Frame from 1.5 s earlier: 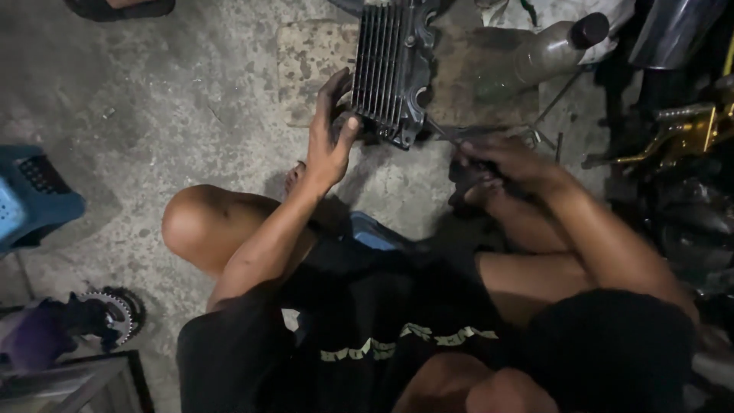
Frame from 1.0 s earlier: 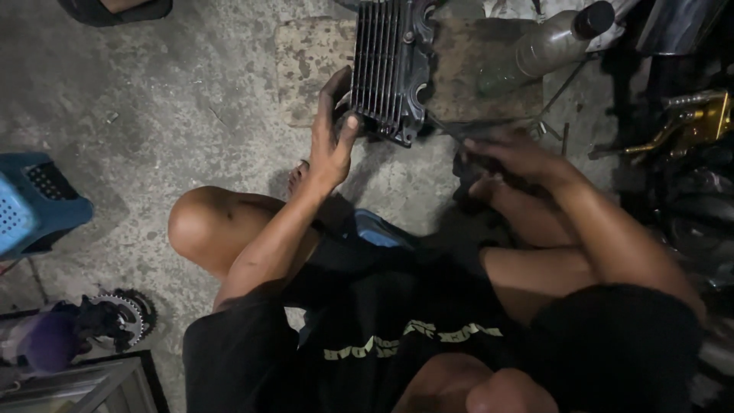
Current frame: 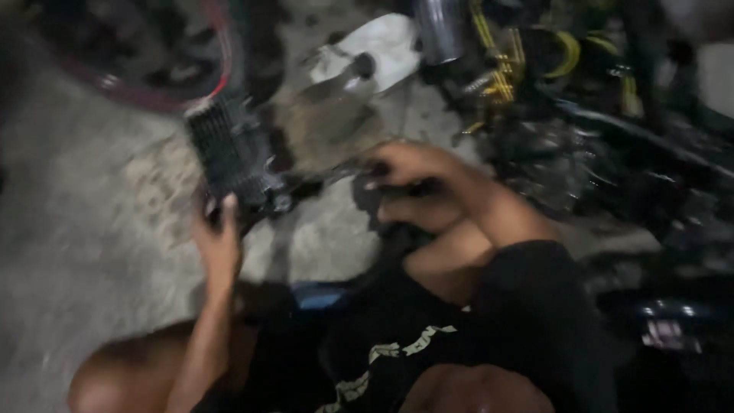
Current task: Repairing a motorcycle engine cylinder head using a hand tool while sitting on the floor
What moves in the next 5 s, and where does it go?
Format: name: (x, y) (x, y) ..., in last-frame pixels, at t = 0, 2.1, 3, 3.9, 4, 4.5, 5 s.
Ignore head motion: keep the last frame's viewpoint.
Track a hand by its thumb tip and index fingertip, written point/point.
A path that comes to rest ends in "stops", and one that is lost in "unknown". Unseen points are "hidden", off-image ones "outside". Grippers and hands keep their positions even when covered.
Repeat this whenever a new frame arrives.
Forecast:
long metal hand tool: (350, 170) hidden (333, 173) (324, 162) (315, 149) (325, 155) (320, 158)
left hand: (233, 189)/(205, 180) (265, 170)/(241, 152) (216, 200)/(176, 190) (242, 189)/(200, 167) (246, 199)/(197, 182) (241, 185)/(184, 164) (236, 186)/(183, 166)
right hand: (366, 188)/(365, 174) (352, 181)/(341, 163) (337, 180)/(335, 178) (341, 150)/(324, 136) (334, 139)/(318, 126) (351, 167)/(341, 143) (331, 164)/(330, 145)

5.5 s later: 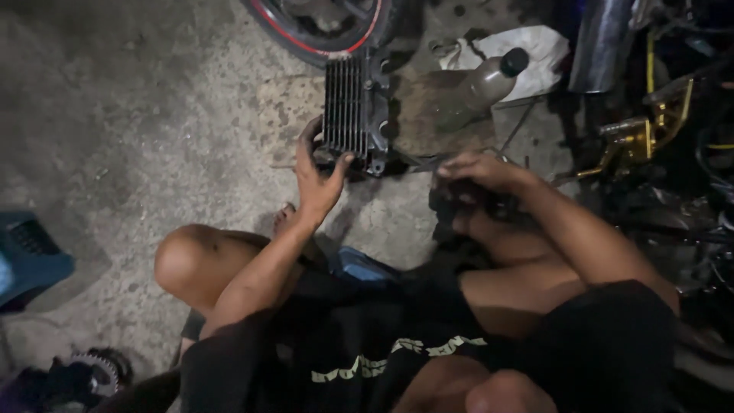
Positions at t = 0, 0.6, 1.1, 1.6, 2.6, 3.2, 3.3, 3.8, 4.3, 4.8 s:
long metal hand tool: (429, 165) (432, 163) (431, 163) (431, 164) (435, 148) (435, 147) (438, 161) (436, 150) (441, 153) (453, 155)
left hand: (351, 152)/(318, 119) (351, 153)/(314, 117) (341, 153)/(313, 114) (339, 153)/(314, 113) (323, 151)/(311, 114) (308, 147)/(303, 114) (316, 150)/(306, 115) (321, 154)/(310, 118) (324, 155)/(312, 117) (327, 152)/(319, 117)
right hand: (437, 177)/(442, 177) (456, 168)/(453, 177) (448, 176)/(443, 182) (448, 179)/(449, 183) (461, 157)/(471, 150) (458, 159)/(463, 148) (464, 176)/(458, 158) (462, 161)/(464, 149) (458, 165)/(463, 144) (484, 174)/(482, 158)

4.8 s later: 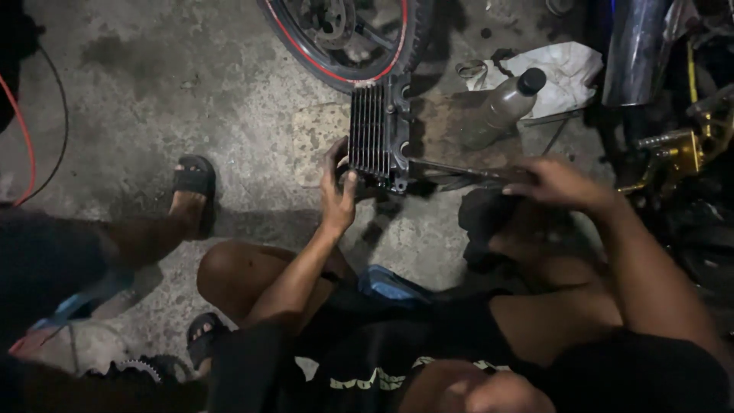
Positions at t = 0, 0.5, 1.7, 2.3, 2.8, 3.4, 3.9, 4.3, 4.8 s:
long metal hand tool: (476, 173) (476, 175) (482, 179) (481, 177) (479, 167) (479, 176) (483, 165) (484, 160) (481, 165)
right hand: (509, 192)/(506, 176) (515, 193)/(509, 179) (514, 200)/(515, 171) (516, 196)/(506, 176) (524, 180)/(530, 164) (522, 185)/(527, 162) (529, 176)/(533, 158) (532, 172)/(544, 150) (522, 175)/(530, 144)

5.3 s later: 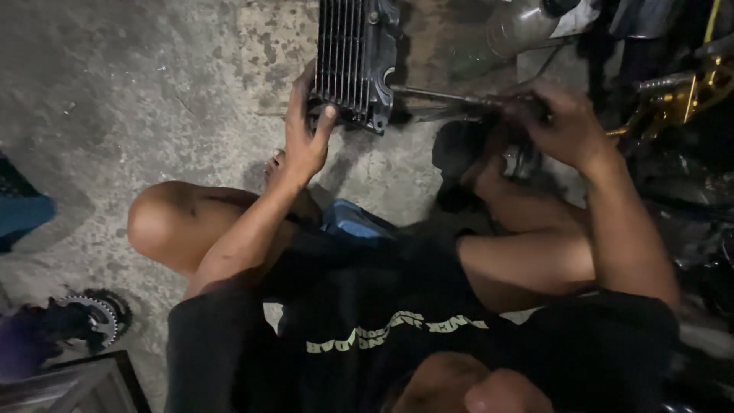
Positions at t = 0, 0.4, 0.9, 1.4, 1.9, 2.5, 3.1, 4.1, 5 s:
long metal hand tool: (470, 100) (471, 94) (480, 98) (475, 105) (473, 100) (473, 103) (460, 113) (454, 124) (463, 119)
left hand: (329, 108)/(315, 63) (336, 106)/(313, 60) (341, 107)/(314, 64) (343, 115)/(312, 59) (338, 112)/(309, 63) (334, 105)/(308, 55) stops
right hand: (510, 110)/(508, 97) (514, 103)/(516, 88) (520, 110)/(540, 98) (547, 91)/(538, 116) (546, 94)/(546, 105) (524, 110)/(543, 101) (511, 117)/(503, 125) (473, 140)/(478, 129) (488, 141)/(492, 126)

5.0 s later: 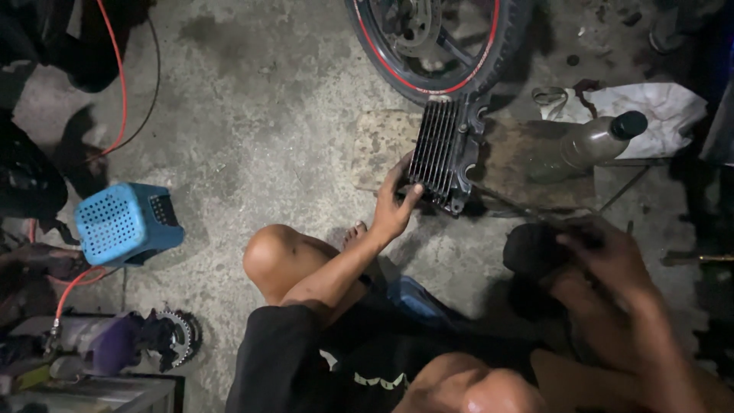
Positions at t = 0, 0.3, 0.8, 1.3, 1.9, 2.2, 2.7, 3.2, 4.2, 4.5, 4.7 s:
long metal hand tool: (537, 216) (543, 202) (544, 205) (540, 209) (538, 211) (541, 208) (542, 208) (543, 210) (538, 215) (522, 227) (509, 220)
right hand: (562, 239)/(567, 227) (597, 224)/(601, 219) (585, 226)/(593, 215) (575, 228)/(579, 219) (599, 222)/(586, 222) (580, 229)/(584, 215) (581, 228)/(582, 218) (585, 228)/(585, 221) (575, 233)/(571, 220) (530, 244)/(526, 222) (507, 235)/(510, 219)

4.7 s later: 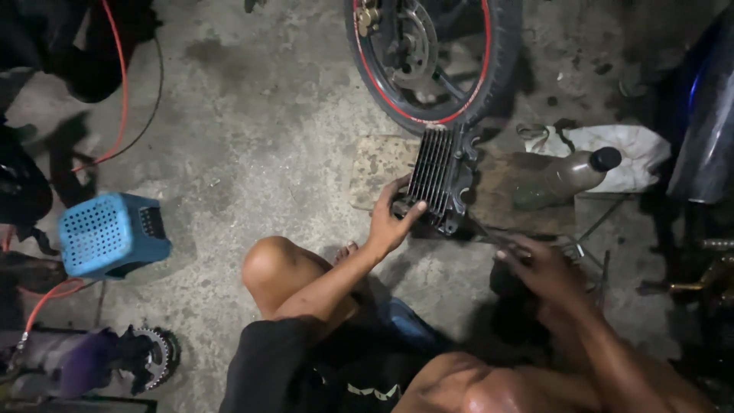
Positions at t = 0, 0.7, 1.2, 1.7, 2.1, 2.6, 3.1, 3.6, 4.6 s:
long metal hand tool: (500, 242) (488, 213) (486, 220) (490, 219) (485, 221) (485, 218) (479, 210) (495, 221) (496, 219)
right hand: (498, 256)/(501, 241) (467, 217)/(476, 199) (471, 224)/(473, 201) (475, 219)/(482, 205) (471, 221)/(470, 209) (474, 217)/(477, 214) (479, 222)/(474, 204) (499, 231)/(507, 202) (502, 219)/(506, 221)

